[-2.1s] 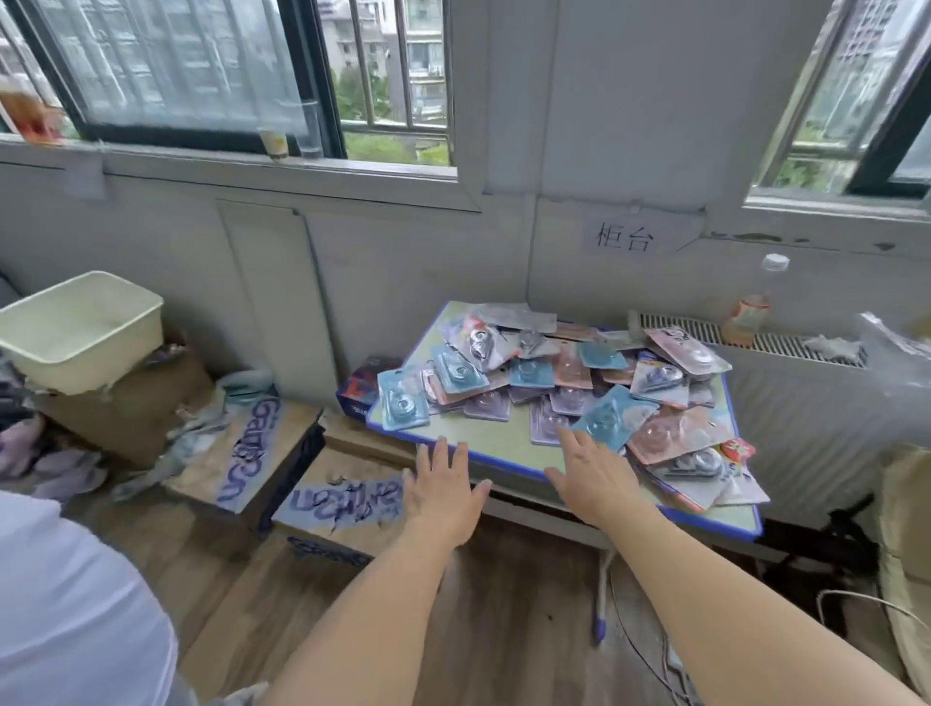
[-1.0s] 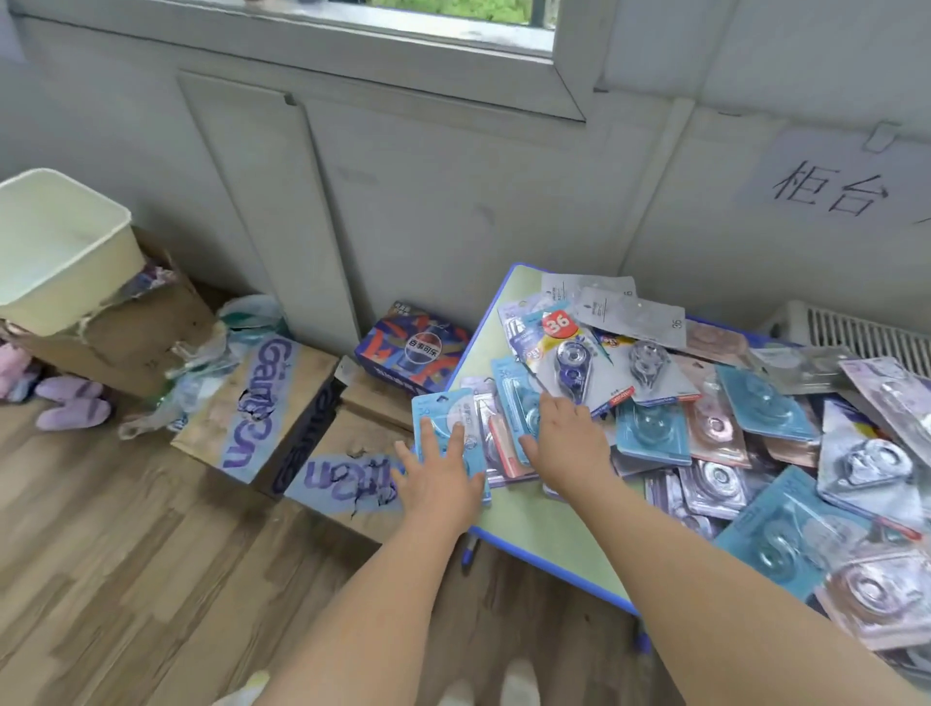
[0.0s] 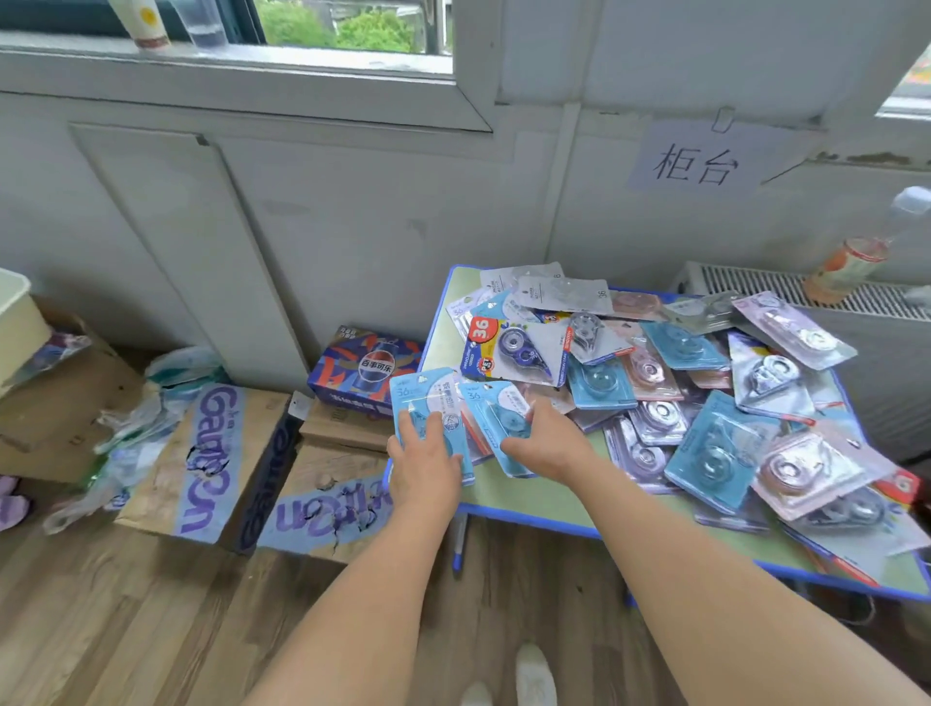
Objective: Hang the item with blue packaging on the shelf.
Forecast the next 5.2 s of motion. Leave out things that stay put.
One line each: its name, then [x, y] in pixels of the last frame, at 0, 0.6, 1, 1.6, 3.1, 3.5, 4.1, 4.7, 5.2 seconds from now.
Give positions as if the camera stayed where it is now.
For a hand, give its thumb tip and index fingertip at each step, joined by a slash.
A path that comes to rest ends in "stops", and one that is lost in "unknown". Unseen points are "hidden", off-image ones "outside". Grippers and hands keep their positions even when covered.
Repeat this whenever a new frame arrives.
light blue correction tape pack: [431, 419] [564, 446] [808, 603] outside hidden hidden hidden hidden hidden
light blue correction tape pack: [503, 422] [687, 481] outside outside hidden hidden hidden hidden hidden
left hand: [453, 446]/[433, 407] [582, 488]/[577, 435] [832, 676]/[835, 594] outside unknown
right hand: [505, 440]/[527, 420] [681, 520]/[716, 486] outside outside unknown

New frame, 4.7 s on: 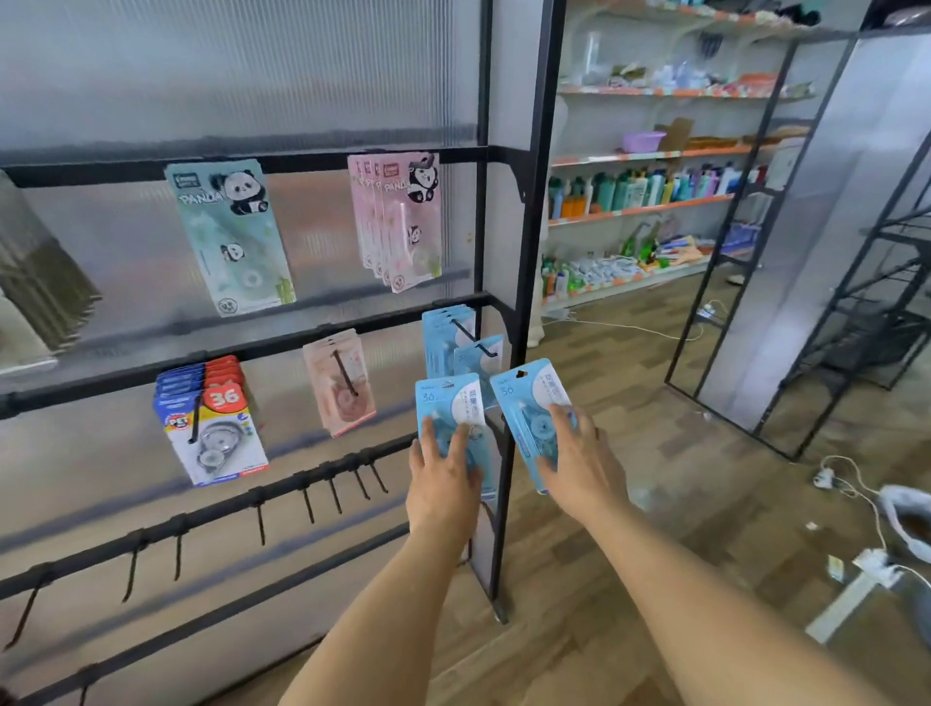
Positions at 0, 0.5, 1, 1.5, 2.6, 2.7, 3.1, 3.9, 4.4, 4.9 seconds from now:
light blue correction tape pack: [454, 431] [466, 401] [471, 388] [468, 375] [492, 366] [485, 358] [468, 342] [485, 351] hidden hidden
light blue correction tape pack: [538, 421] [516, 394] [497, 384] [461, 333] [461, 333] [461, 333] [461, 333] hidden hidden hidden
left hand: [472, 460]/[462, 418] [476, 434]/[457, 394] [478, 423]/[457, 386] [478, 411]/[459, 374] [507, 404]/[472, 360] [499, 399]/[467, 354] [481, 384]/[455, 341] [441, 497]/[392, 472] outside unknown
right hand: [539, 449]/[553, 399] [524, 422]/[526, 371] [503, 412]/[505, 365] [498, 381]/[499, 354] [499, 368]/[494, 338] [490, 365]/[487, 332] [471, 366]/[472, 319] [449, 461]/[428, 419] outside unknown

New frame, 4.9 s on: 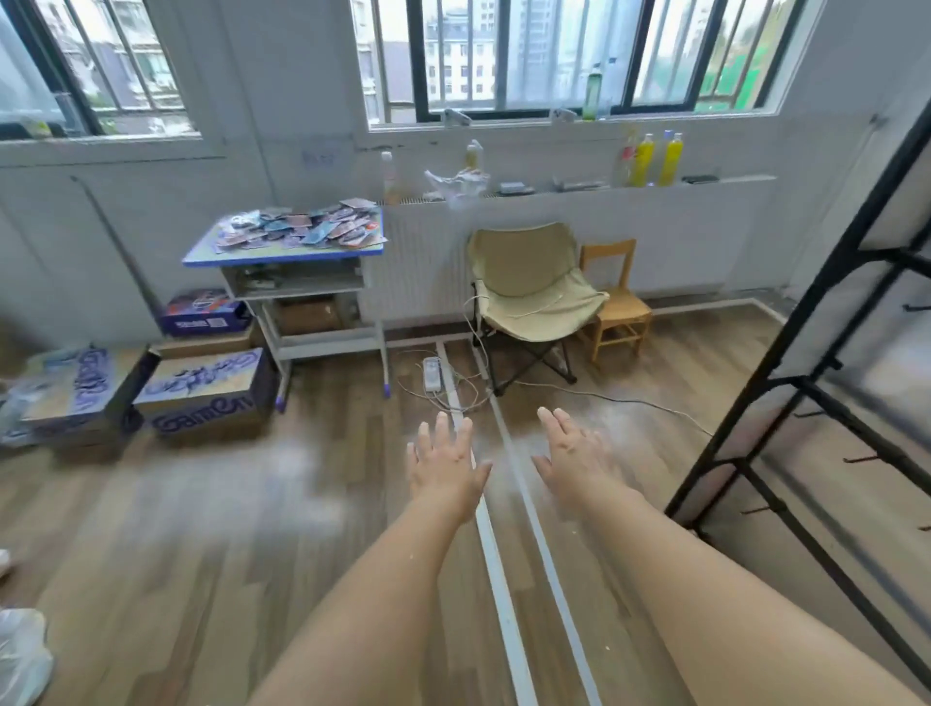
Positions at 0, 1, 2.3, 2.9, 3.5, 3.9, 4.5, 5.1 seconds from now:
blue and red 36 correction tape pack: hidden [237, 232] [237, 232] [237, 232] [244, 233] [249, 222] [264, 230] [259, 218]
blue and red 36 correction tape pack: hidden hidden [273, 216] [273, 216] [272, 223] [278, 218] [287, 222] [293, 211]
left hand: [485, 452]/[463, 411] [326, 294]/[307, 281] [265, 217]/[254, 212] [249, 218]/[236, 213] [250, 222]/[240, 217] [249, 219]/[242, 206] [263, 227]/[258, 216] [253, 216]/[257, 204]
right hand: [535, 446]/[543, 400] [359, 277]/[360, 256] [293, 204]/[295, 195] [276, 211]/[281, 206] [262, 217]/[272, 213] [272, 217]/[280, 207] [279, 221]/[292, 212] [283, 211]/[300, 200]

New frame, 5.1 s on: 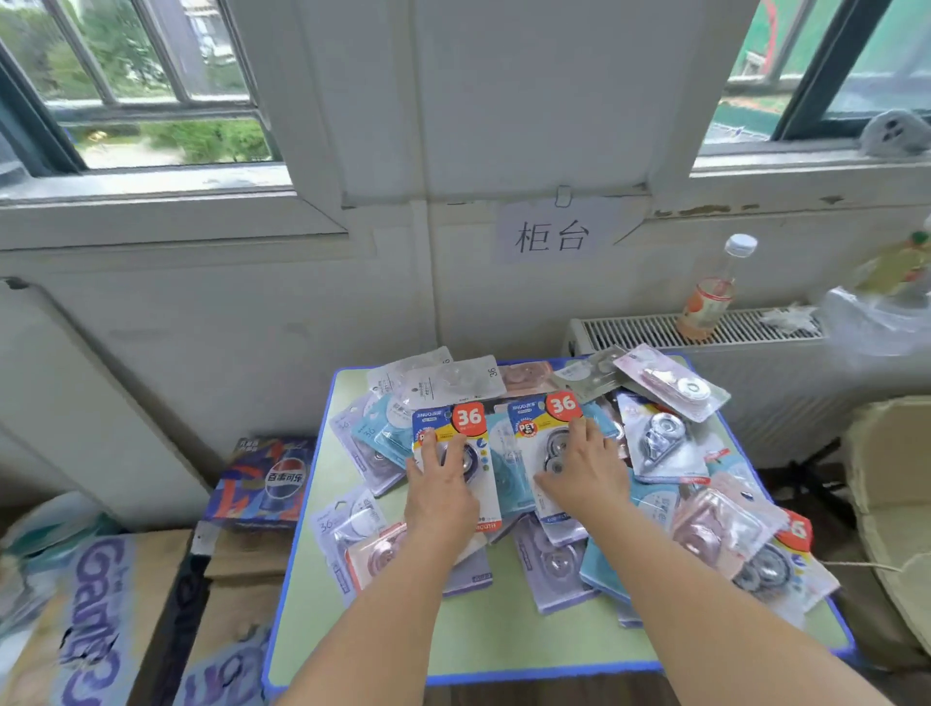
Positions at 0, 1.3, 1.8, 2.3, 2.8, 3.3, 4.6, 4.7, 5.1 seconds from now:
blue and red 36 correction tape pack: [458, 461] outside hidden hidden hidden hidden hidden hidden hidden
blue and red 36 correction tape pack: [554, 451] outside hidden hidden hidden hidden hidden hidden hidden
left hand: [454, 483]/[457, 429] outside unknown

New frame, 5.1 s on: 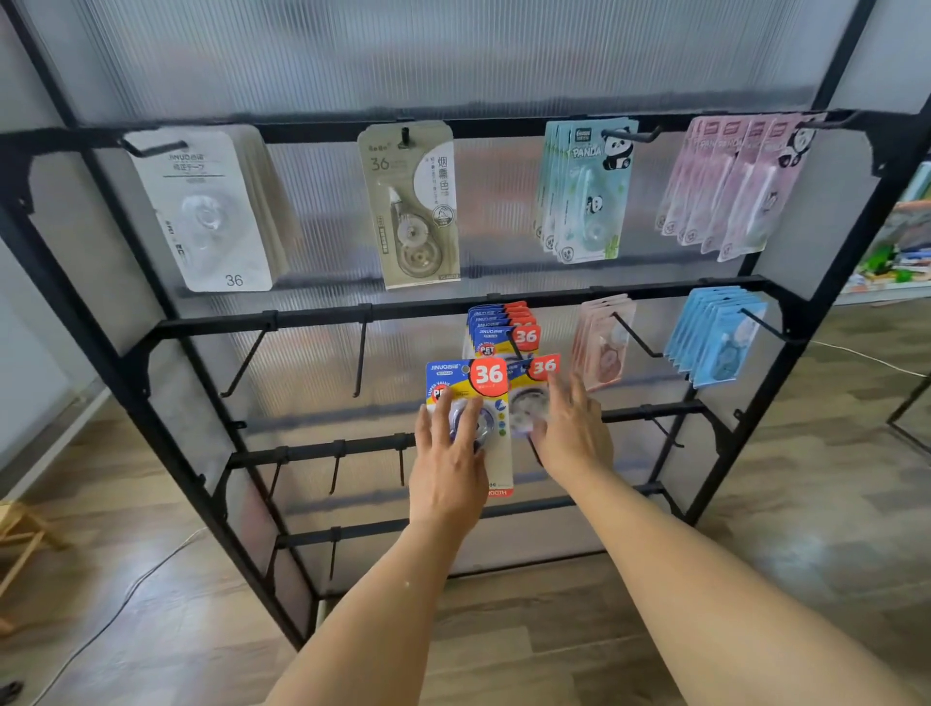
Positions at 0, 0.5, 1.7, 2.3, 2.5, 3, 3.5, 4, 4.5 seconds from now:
blue and red 36 correction tape pack: [470, 422] [530, 415] [506, 367] [520, 383] [520, 383] hidden hidden hidden hidden
blue and red 36 correction tape pack: [531, 406] [510, 345] [510, 345] hidden hidden hidden hidden hidden hidden
left hand: [481, 450]/[471, 392] [535, 444]/[528, 386] [514, 409]/[510, 357] [458, 501]/[421, 454] [383, 590]/[334, 544] outside unknown
right hand: [534, 418]/[553, 366] [543, 404]/[556, 363] [514, 380]/[531, 328] [492, 472]/[495, 412] [416, 553]/[410, 479] outside unknown

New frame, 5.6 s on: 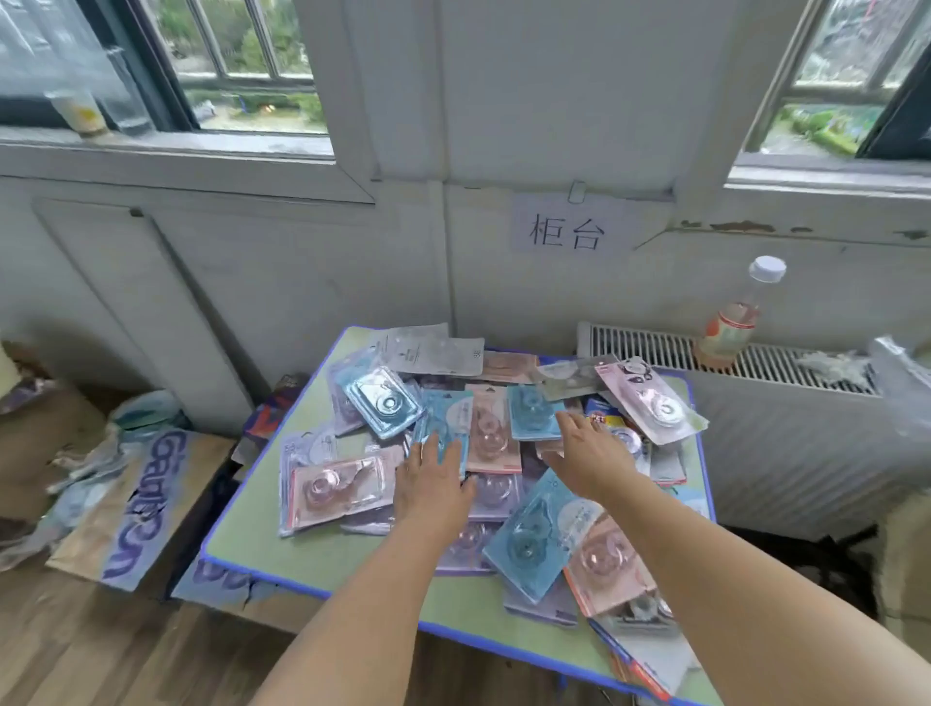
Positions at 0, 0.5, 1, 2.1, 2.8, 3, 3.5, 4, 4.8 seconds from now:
light blue correction tape pack: [444, 424] [444, 424] [447, 438] [449, 471] [561, 515] [617, 603] outside hidden hidden
light blue correction tape pack: [534, 412] [534, 412] [523, 423] [540, 466] [681, 601] outside hidden hidden hidden
left hand: [471, 469]/[453, 432] [464, 438]/[455, 408] [464, 450]/[455, 412] [469, 488]/[454, 456] [567, 566]/[573, 507] [622, 674]/[639, 599] outside unknown
right hand: [543, 448]/[558, 410] [513, 415]/[534, 386] [519, 436]/[540, 415] [523, 484]/[554, 457] [637, 608]/[703, 597] outside unknown

